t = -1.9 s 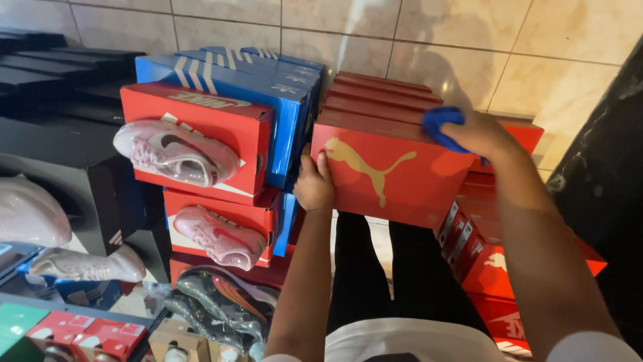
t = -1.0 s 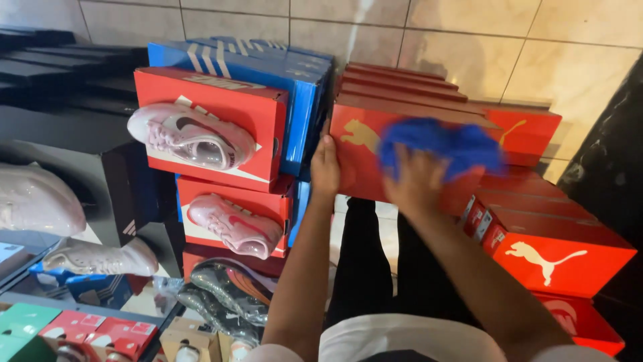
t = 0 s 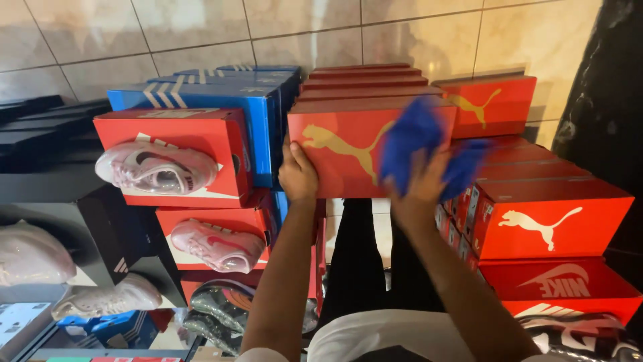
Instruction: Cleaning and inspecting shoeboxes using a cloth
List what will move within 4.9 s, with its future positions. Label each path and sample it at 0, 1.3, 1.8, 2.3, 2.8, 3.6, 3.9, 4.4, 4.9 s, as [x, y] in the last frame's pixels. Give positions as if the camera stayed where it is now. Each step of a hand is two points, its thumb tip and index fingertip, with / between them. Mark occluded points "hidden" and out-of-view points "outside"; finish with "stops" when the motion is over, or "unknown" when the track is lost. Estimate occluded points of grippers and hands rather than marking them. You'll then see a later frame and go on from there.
blue cloth: [424, 146] [384, 202] [369, 226] [303, 166] [299, 154] [291, 204] [299, 91] [383, 19] [437, 18]
red Puma shoebox: [367, 149] [376, 151] [376, 148] [386, 152] [389, 145] [388, 159] [399, 113] [386, 97] [383, 89]
left hand: [295, 144]/[289, 133] [313, 143]/[300, 136] [303, 179]/[293, 156] [311, 188]/[305, 171] [307, 168]/[311, 163] [288, 223]/[299, 222] [331, 134]/[297, 116] [389, 62]/[385, 63] [431, 76]/[436, 49]
right hand: [382, 176]/[409, 148] [389, 181]/[372, 179] [369, 230]/[374, 220] [424, 160]/[474, 127] [416, 156]/[471, 120] [493, 142]/[487, 134] [514, 107]/[480, 71] [447, 103]/[469, 68] [449, 97]/[468, 58]

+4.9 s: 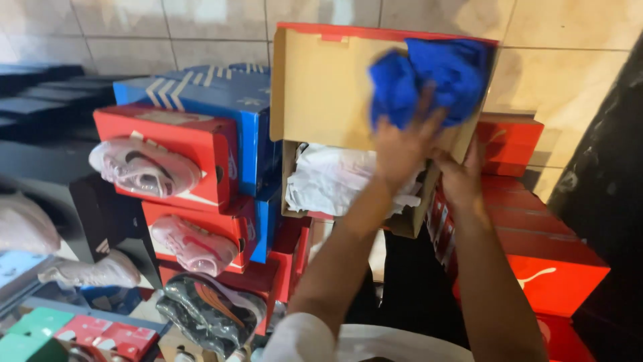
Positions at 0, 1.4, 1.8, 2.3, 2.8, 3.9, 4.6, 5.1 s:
blue cloth: [430, 80] [294, 234] [398, 256] [480, 182] [457, 183] [485, 177] [343, 138] [415, 147]
red Puma shoebox: [370, 141] [357, 191] [471, 190] [532, 151] [500, 144] [512, 158] stops
red Puma shoebox: hidden [354, 147] [354, 147] [354, 147] [354, 147] [354, 147] [397, 167] [385, 163]
left hand: [421, 131]/[426, 109] [293, 204]/[287, 190] [392, 219]/[382, 201] [474, 145]/[459, 149] [449, 153]/[435, 160] [457, 175]/[463, 174] [318, 164]/[321, 163] [325, 162]/[316, 160]
right hand: [432, 157]/[452, 125] [410, 197]/[420, 174] [565, 187]/[557, 182] [597, 151]/[591, 154] [544, 145]/[555, 133] [500, 199]/[498, 175] [334, 168]/[322, 149] [393, 169]/[400, 147]

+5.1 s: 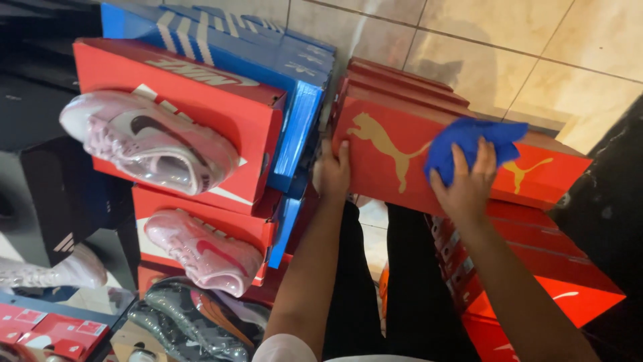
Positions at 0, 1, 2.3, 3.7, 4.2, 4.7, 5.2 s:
blue cloth: [470, 146] [409, 94] [411, 124] [357, 197] [427, 219] [368, 239] [333, 165]
red Puma shoebox: [417, 156] [415, 160] [415, 152] [416, 154] [420, 155] [431, 154] [431, 154]
left hand: [346, 144]/[331, 138] [337, 144]/[323, 142] [338, 138]/[331, 131] [341, 141]/[328, 139] [347, 143]/[338, 140] [365, 194]/[345, 168] [358, 188]/[337, 168]
right hand: [433, 167]/[452, 142] [393, 115]/[402, 106] [383, 161]/[388, 146] [360, 177]/[367, 173] [394, 203]/[396, 195] [364, 232]/[361, 221] [437, 182]/[474, 146]

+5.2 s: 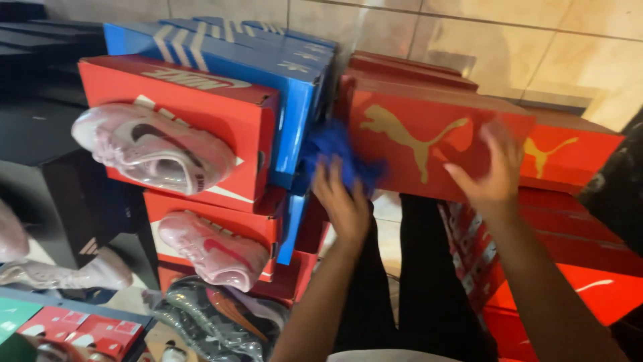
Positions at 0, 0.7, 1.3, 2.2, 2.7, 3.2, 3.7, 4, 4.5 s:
blue cloth: [340, 159] [345, 161] [398, 209] [476, 54] [382, 216] [447, 126] [484, 54] outside outside
red Puma shoebox: [434, 143] [444, 134] [463, 153] [486, 85] [481, 83] [458, 84] [488, 82] [455, 90] [439, 100]
left hand: [366, 181]/[344, 161] [344, 149]/[334, 149] [385, 195]/[384, 184] [479, 115]/[489, 80] [401, 200]/[398, 175] [436, 86]/[441, 97] [447, 28]/[441, 38] [489, 14]/outside [475, 51]/[474, 27]
right hand: [445, 170]/[480, 131] [444, 162]/[499, 108] [544, 145]/[537, 124] [559, 135]/[569, 124] [541, 122]/[625, 102] [463, 170]/[450, 152] [494, 121]/[506, 118] [557, 77]/[552, 69] [516, 125]/[530, 89]

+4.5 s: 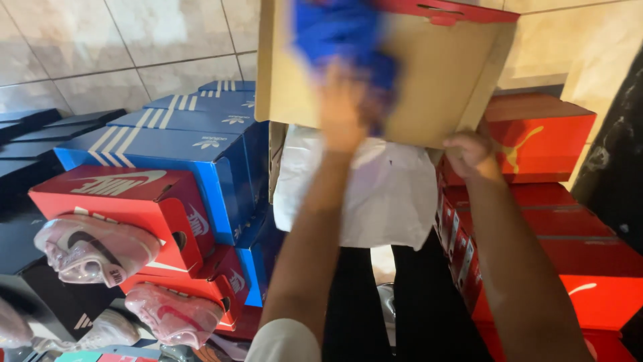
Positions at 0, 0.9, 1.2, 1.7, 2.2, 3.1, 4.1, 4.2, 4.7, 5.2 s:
blue cloth: [344, 42] [325, 60] [307, 62] [225, 312] [303, 211] [484, 215] [475, 194] [475, 192] [452, 209] [404, 156]
red Puma shoebox: [370, 133] [357, 134] [360, 137] [343, 190] [348, 169] [544, 171] [532, 151] [534, 150] [540, 165] [540, 165]
red Puma shoebox: hidden hidden hidden hidden hidden [349, 146] [349, 146] [349, 146] [349, 146] [360, 153]
left hand: [375, 94]/[367, 74] [397, 95]/[379, 68] [342, 103]/[332, 82] [228, 253]/[218, 230] [293, 192]/[265, 156] [476, 183]/[456, 181] [471, 160]/[445, 167] [472, 159]/[446, 165] [435, 181]/[425, 173] [323, 165]/[302, 157]
right hand: [448, 144]/[453, 108] [436, 144]/[441, 133] [438, 141]/[441, 125] [452, 218]/[423, 193] [395, 182]/[420, 161] [637, 156]/[624, 150] [599, 142]/[606, 139] [600, 141]/[606, 138] [552, 140]/[595, 119] [387, 175]/[396, 140]

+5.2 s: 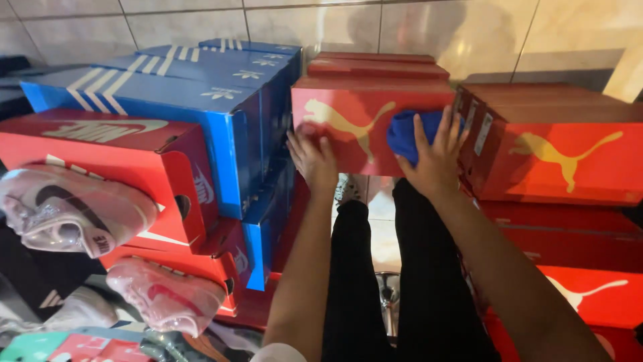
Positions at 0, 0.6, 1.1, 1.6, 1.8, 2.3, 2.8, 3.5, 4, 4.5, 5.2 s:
blue cloth: [420, 133] [410, 127] [303, 81] [361, 81] [315, 78] [411, 104] [450, 113] [450, 118] [405, 179] [362, 176] [370, 217]
red Puma shoebox: [370, 129] [373, 133] [369, 133] [368, 132] [377, 133] [373, 126] [374, 124] [365, 127] [369, 123] [393, 128] [405, 125]
left hand: [329, 138]/[306, 127] [309, 142]/[297, 132] [312, 140]/[296, 129] [319, 136]/[303, 127] [315, 135]/[301, 126] [306, 135]/[304, 124] [305, 134]/[303, 122] [323, 127]/[301, 115] [319, 127]/[300, 119] [334, 129]/[313, 122] [344, 133]/[320, 117]
right hand: [398, 154]/[415, 114] [368, 152]/[374, 117] [301, 84]/[304, 71] [344, 93]/[356, 80] [314, 97]/[311, 71] [364, 117]/[385, 83] [401, 146]/[406, 109] [420, 112]/[450, 98] [439, 154]/[420, 148] [383, 168]/[372, 170] [359, 201]/[363, 199]

